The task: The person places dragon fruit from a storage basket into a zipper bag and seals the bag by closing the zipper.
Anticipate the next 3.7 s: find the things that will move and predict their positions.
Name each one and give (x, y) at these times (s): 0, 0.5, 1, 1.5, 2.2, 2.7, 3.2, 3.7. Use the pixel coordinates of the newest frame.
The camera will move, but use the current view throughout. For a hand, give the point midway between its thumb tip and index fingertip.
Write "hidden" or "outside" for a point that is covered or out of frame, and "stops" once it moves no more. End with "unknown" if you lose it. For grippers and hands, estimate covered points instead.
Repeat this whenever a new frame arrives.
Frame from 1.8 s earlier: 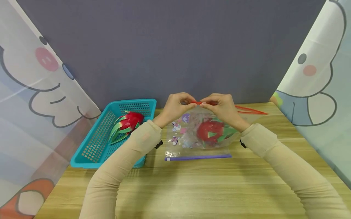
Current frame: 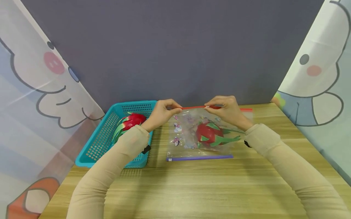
left hand: (182, 110) (181, 111) (179, 111) (176, 110) (174, 110) (172, 109) stops
right hand: (206, 108) (209, 108) (211, 108) (212, 107) (216, 106) (221, 106) (225, 106) (229, 105)

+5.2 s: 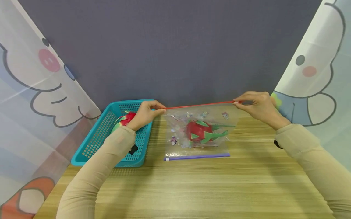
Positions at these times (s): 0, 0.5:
left hand: (165, 110) (168, 102)
right hand: (237, 104) (242, 97)

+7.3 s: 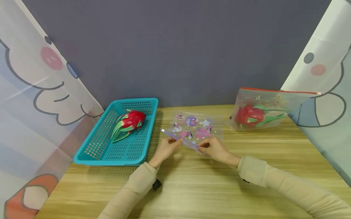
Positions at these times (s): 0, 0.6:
left hand: (180, 143) (188, 136)
right hand: (198, 152) (197, 140)

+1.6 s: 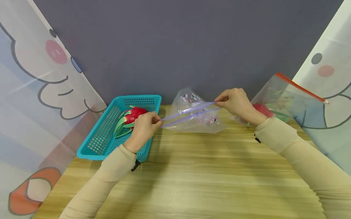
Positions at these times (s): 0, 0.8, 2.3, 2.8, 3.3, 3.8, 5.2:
purple-zipper cartoon-print bag: (193, 113) (197, 121) (200, 114) (202, 118) (207, 124) (207, 123) (204, 124)
left hand: (160, 123) (177, 120) (168, 118) (178, 124) (169, 130) (137, 110) (132, 114)
right hand: (217, 103) (206, 112) (225, 101) (217, 105) (216, 109) (215, 109) (213, 111)

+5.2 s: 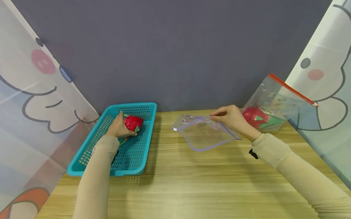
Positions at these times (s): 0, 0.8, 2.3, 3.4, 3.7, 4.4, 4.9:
purple-zipper cartoon-print bag: (203, 131) (201, 130) (203, 131) (205, 129) (209, 129) (212, 129) (214, 131)
red dragon fruit with green leaves: (130, 125) (129, 126) (131, 118) (170, 119) (180, 128) (192, 136) (196, 139)
left hand: (126, 122) (124, 127) (125, 119) (165, 120) (176, 129) (189, 138) (192, 140)
right hand: (212, 118) (210, 118) (210, 118) (208, 113) (207, 113) (207, 116) (203, 118)

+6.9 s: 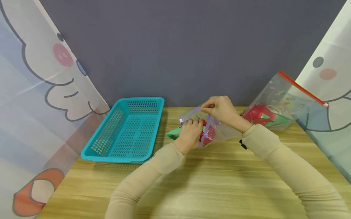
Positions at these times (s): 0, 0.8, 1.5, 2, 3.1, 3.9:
red dragon fruit with green leaves: (203, 133) (205, 129) (205, 127) (203, 131) (210, 127) (211, 127)
left hand: (201, 130) (199, 124) (206, 132) (188, 128) (189, 121) (191, 117)
right hand: (202, 110) (207, 107) (211, 107) (213, 107) (223, 105) (234, 137)

